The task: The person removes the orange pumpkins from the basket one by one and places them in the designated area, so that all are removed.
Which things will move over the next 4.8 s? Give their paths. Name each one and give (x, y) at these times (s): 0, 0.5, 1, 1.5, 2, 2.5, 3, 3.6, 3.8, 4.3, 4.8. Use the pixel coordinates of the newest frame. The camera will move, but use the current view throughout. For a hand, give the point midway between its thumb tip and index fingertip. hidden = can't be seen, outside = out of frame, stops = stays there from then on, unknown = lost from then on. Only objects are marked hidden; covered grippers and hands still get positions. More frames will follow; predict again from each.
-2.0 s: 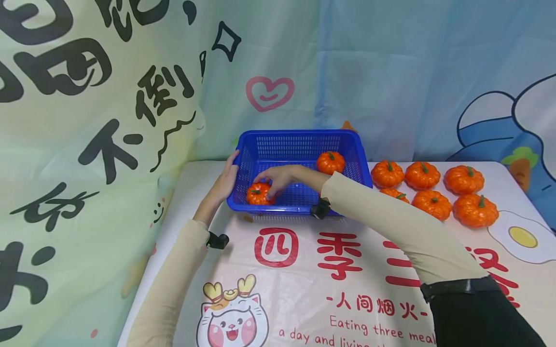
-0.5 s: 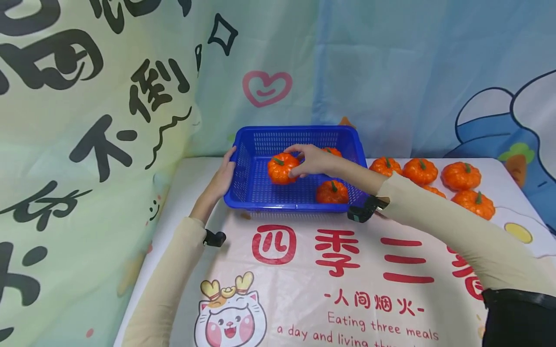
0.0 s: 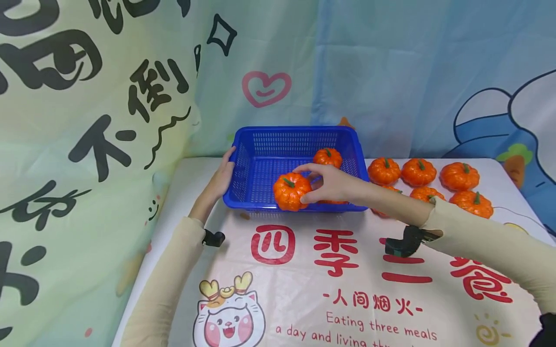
orange pumpkin: (292, 192) (301, 226) (327, 250) (376, 243) (394, 240) stops
right hand: (304, 186) (314, 220) (338, 242) (385, 237) (402, 236) (402, 235) (402, 235) (405, 233) (408, 225) (387, 222) (362, 206)

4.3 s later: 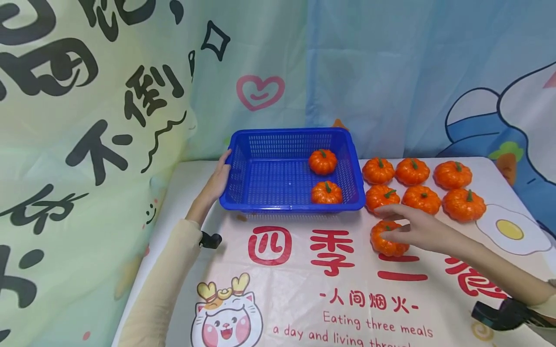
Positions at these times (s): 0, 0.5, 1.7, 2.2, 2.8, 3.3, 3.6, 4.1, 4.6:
orange pumpkin: (322, 162) (322, 162) (318, 162) (312, 162) (299, 160) (294, 161) (294, 177) (303, 208) (328, 235)
right hand: (380, 221) (355, 205) (324, 159) (320, 160) (307, 158) (301, 160) (303, 173) (312, 205) (336, 231)

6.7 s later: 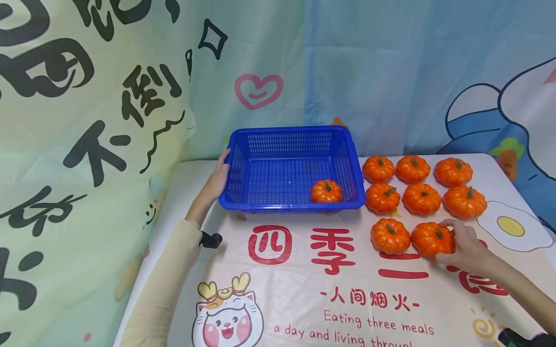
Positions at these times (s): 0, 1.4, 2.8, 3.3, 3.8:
right hand: (439, 239) (418, 226) (333, 184) (326, 189) (325, 189)

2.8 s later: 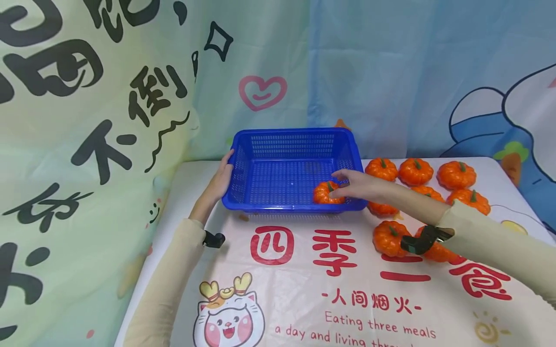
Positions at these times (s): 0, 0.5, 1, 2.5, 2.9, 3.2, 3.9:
orange pumpkin: (328, 195) (323, 195) (321, 194) (339, 193) (354, 224) (371, 227) hidden
right hand: (336, 185) (329, 191) (327, 191) (347, 190) (363, 219) (380, 223) unknown

